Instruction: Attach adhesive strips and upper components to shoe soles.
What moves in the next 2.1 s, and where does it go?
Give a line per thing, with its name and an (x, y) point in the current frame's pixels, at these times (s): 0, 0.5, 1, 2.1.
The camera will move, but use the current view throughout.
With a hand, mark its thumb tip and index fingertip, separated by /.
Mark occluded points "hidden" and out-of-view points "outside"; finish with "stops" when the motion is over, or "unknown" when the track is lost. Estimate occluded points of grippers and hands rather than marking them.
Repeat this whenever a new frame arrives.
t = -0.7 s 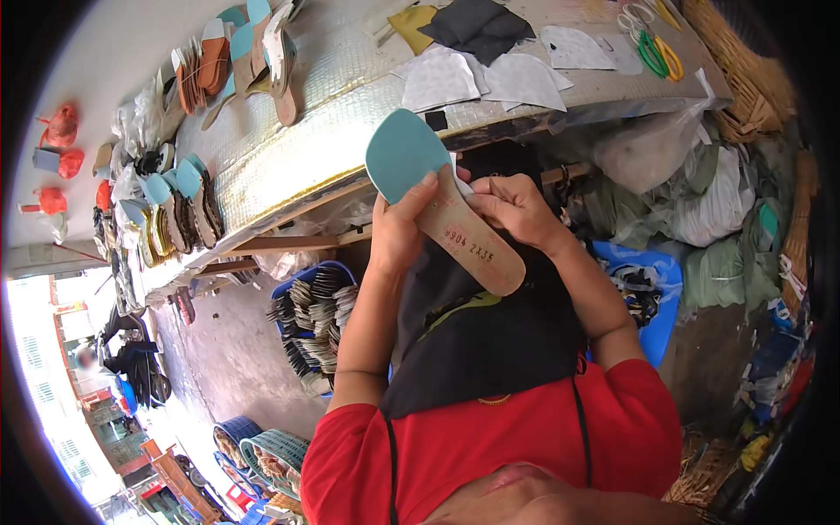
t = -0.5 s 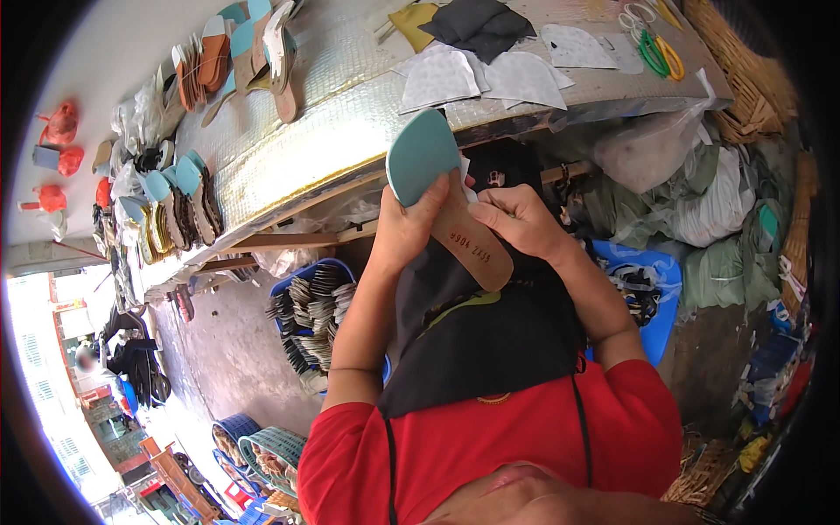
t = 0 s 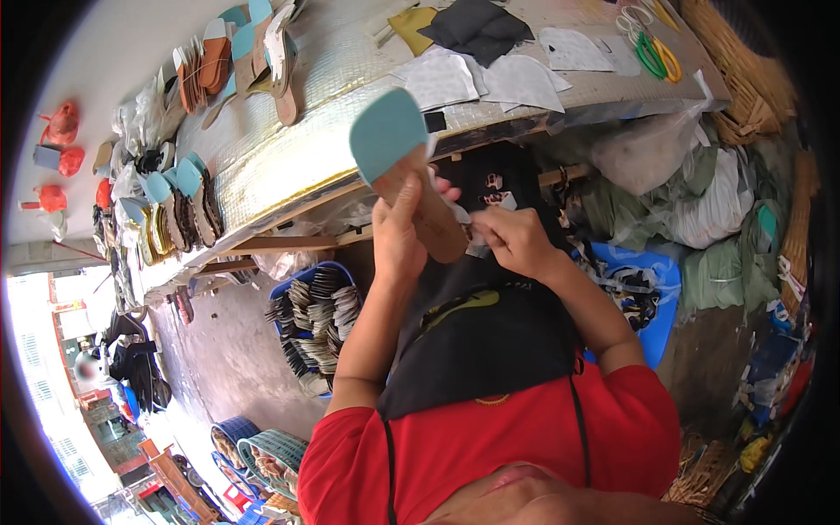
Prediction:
brown insole with teal toe: (408, 177) (379, 160) (382, 175) (372, 165)
leopard-print strap with white backing: (465, 220) (458, 213) (460, 221) (440, 214)
left hand: (407, 173)/(427, 166) (377, 157)/(397, 148) (410, 171)/(413, 168) (382, 157)/(397, 160)
right hand: (479, 226)/(479, 224) (457, 228)/(454, 194) (495, 193)/(491, 197) (444, 230)/(440, 220)

